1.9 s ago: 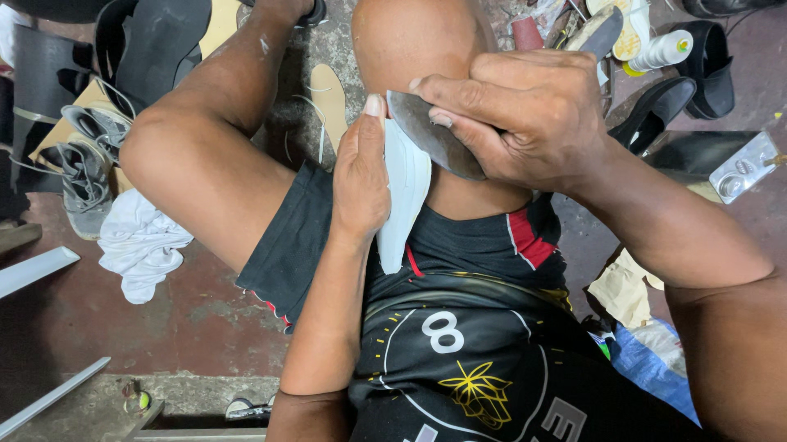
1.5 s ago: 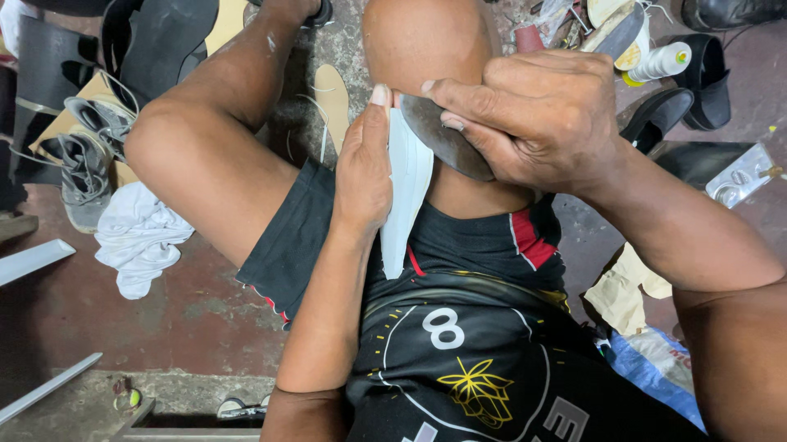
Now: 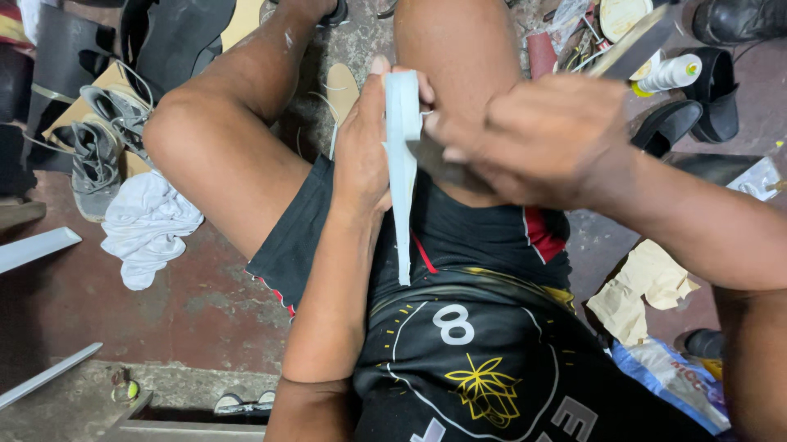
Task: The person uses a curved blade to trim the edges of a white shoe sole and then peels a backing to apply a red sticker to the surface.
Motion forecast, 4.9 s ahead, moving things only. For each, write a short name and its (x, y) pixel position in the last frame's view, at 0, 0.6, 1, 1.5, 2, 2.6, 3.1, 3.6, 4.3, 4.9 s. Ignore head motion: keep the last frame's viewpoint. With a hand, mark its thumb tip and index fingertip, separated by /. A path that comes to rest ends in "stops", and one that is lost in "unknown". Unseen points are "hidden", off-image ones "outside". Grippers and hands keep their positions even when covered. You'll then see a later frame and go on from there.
white shoe sole: (402, 166) (397, 178) (361, 184) (311, 190) (315, 81) (361, 59) (356, 68) (343, 85) (374, 89) (379, 92)
curved blade knife: (453, 162) (417, 124) (410, 192) (483, 131) (465, 121) (475, 103) (453, 127) (428, 147) (382, 144) (397, 161)
left hand: (373, 65)/(428, 95) (363, 82)/(407, 87) (321, 71)/(375, 101) (163, 105)/(246, 89) (215, 93)/(273, 7) (347, 109)/(369, 136) (304, 71)/(363, 38) (310, 78)/(355, 35) (340, 73)/(380, 55) (343, 74)/(383, 62)
right hand: (460, 147)/(444, 120) (423, 103)/(398, 68) (410, 150)/(400, 114) (500, 159)/(432, 108) (418, 151)/(430, 73) (433, 131)/(439, 71) (428, 141)/(408, 123) (435, 132)/(412, 90) (382, 135)/(360, 98) (403, 159)/(375, 124)

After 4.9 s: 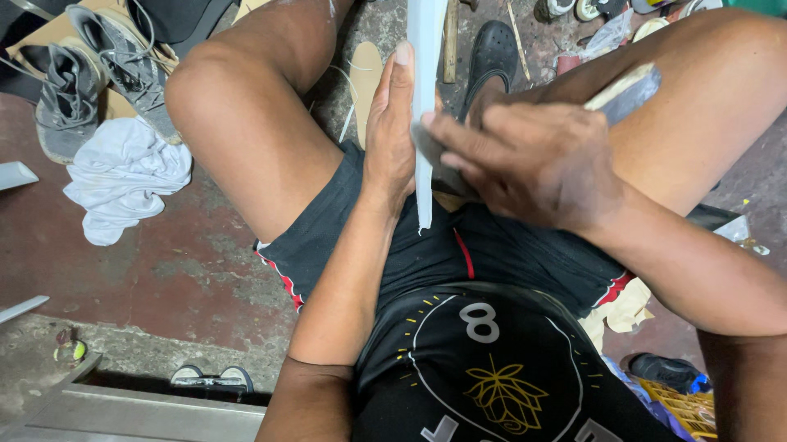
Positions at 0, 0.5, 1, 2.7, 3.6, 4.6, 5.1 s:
white shoe sole: (425, 86) (430, 85) (432, 78) (339, 52) (402, 29) (448, 64) (466, 98)
curved blade knife: (445, 160) (441, 133) (437, 140) (682, 84) hidden hidden hidden
left hand: (395, 59)/(434, 55) (403, 58)/(438, 47) (407, 58)/(442, 50) (346, 30)/outside outside outside outside
right hand: (450, 158)/(432, 117) (444, 123)/(436, 82) (440, 130)/(429, 91) (732, 66)/(735, 51) (752, 69)/(762, 45) (475, 161)/(494, 127) (496, 142)/(478, 126)

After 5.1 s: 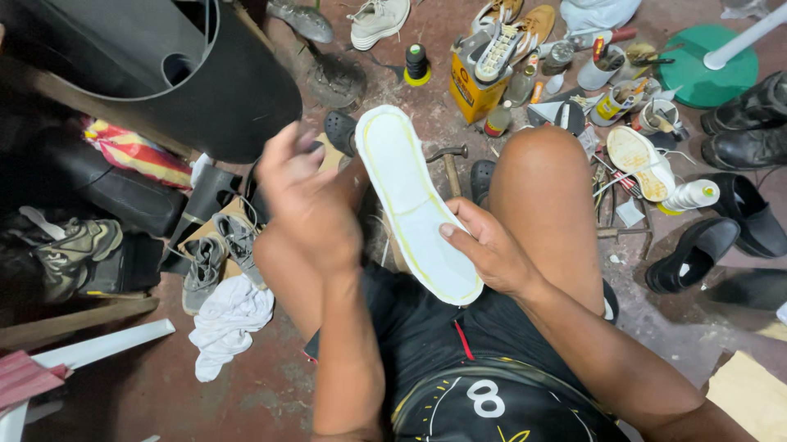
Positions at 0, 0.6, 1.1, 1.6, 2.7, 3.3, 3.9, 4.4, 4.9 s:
white shoe sole: (414, 206) (432, 192) (461, 170) (424, 139) (418, 112) (300, 158) (281, 216) (267, 228) (275, 200)
left hand: (312, 171)/(301, 141) (373, 178)/(361, 138) (307, 233)/(252, 175) (370, 116)/(417, 105) (361, 112)/(372, 107) (244, 180)/(304, 148) (249, 184)/(272, 185) (227, 188)/(242, 189) (224, 200)/(235, 199)
right hand: (441, 231)/(430, 222) (451, 225)/(441, 206) (490, 189)/(448, 185) (458, 137)/(432, 154) (516, 106)/(499, 90) (571, 234)/(573, 186) (557, 210)/(518, 189) (565, 219)/(519, 202) (557, 221)/(511, 209)

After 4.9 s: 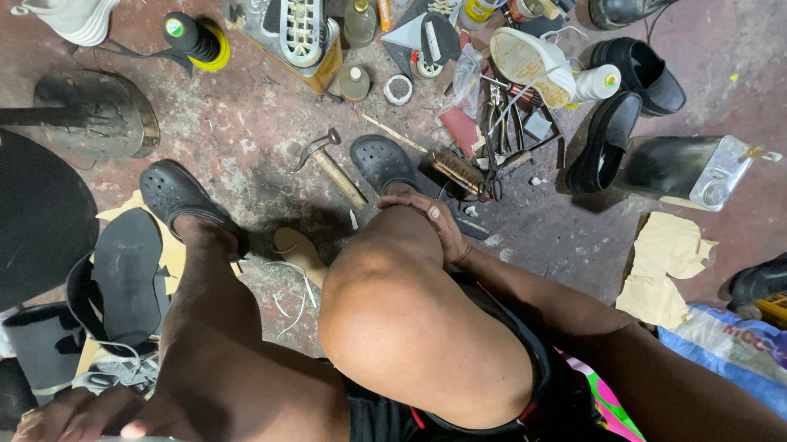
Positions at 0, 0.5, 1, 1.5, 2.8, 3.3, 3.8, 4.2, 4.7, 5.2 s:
white shoe sole: (76, 429) (38, 419) outside outside outside outside outside outside outside outside
left hand: outside outside/(82, 424) outside outside outside outside outside outside outside outside
right hand: (430, 211)/(386, 201) (423, 203)/(386, 203) (387, 248)/(384, 238) (405, 259)/(400, 249) (482, 219)/(479, 201) (131, 328)/(104, 274) outside outside (101, 421)/(52, 387) (89, 395)/(73, 363)

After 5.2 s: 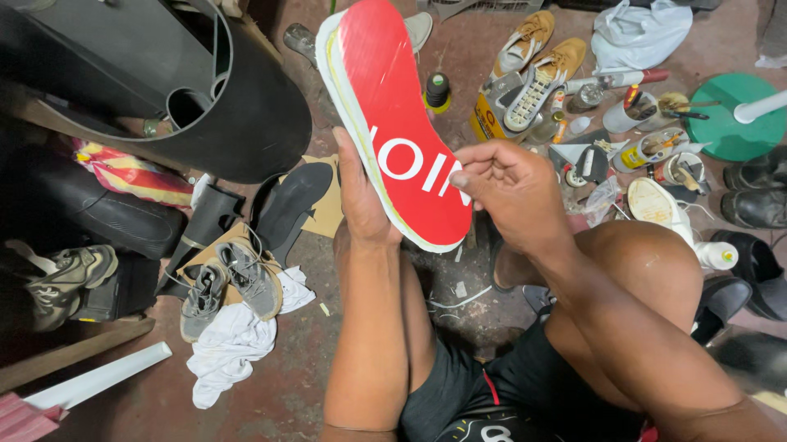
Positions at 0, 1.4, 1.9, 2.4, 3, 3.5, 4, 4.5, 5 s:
white shoe sole: (354, 133) (392, 165) (402, 162) (413, 185) (415, 181) (414, 174) (417, 183) (421, 177) (420, 176)
red sole-shaped sticker with white letters and tan back: (401, 129) (408, 162) (419, 163) (435, 164) (436, 162) (435, 172) (434, 172) (435, 183) (434, 179)
left hand: (333, 132)/(394, 97) (343, 157)/(415, 118) (359, 161)/(434, 135) (377, 169)/(453, 144) (377, 169)/(460, 150) (365, 170)/(438, 134) (368, 174)/(443, 142) stops
right hand: (461, 176)/(460, 160) (449, 205)/(465, 173) (460, 200)/(475, 171) (484, 183)/(489, 168) (484, 195)/(490, 176) (490, 201)/(484, 187) stops

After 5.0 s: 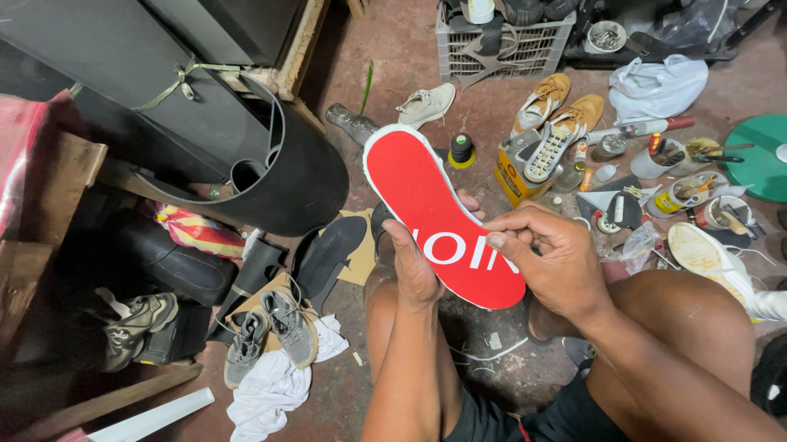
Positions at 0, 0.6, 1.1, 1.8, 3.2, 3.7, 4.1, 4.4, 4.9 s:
white shoe sole: (428, 219) (418, 210) (425, 209) (428, 234) (394, 233) (398, 231) (400, 233) (397, 232) (419, 233)
red sole-shaped sticker with white letters and tan back: (440, 221) (427, 214) (433, 212) (434, 234) (398, 233) (403, 232) (405, 234) (401, 233) (422, 235)
left hand: (382, 225)/(446, 190) (383, 222)/(434, 186) (385, 212)/(444, 186) (411, 189)/(348, 161) (353, 192)/(321, 176) (360, 191)/(324, 173) (363, 190)/(331, 172) (361, 188)/(330, 171) (392, 189)/(354, 171)
right hand: (494, 240)/(486, 229) (482, 240)/(484, 229) (477, 230)/(487, 212) (481, 241)/(480, 222) (448, 307)/(448, 220) (446, 302)/(451, 222) (445, 304)/(451, 227) (443, 304)/(448, 227) (454, 268)/(456, 219)

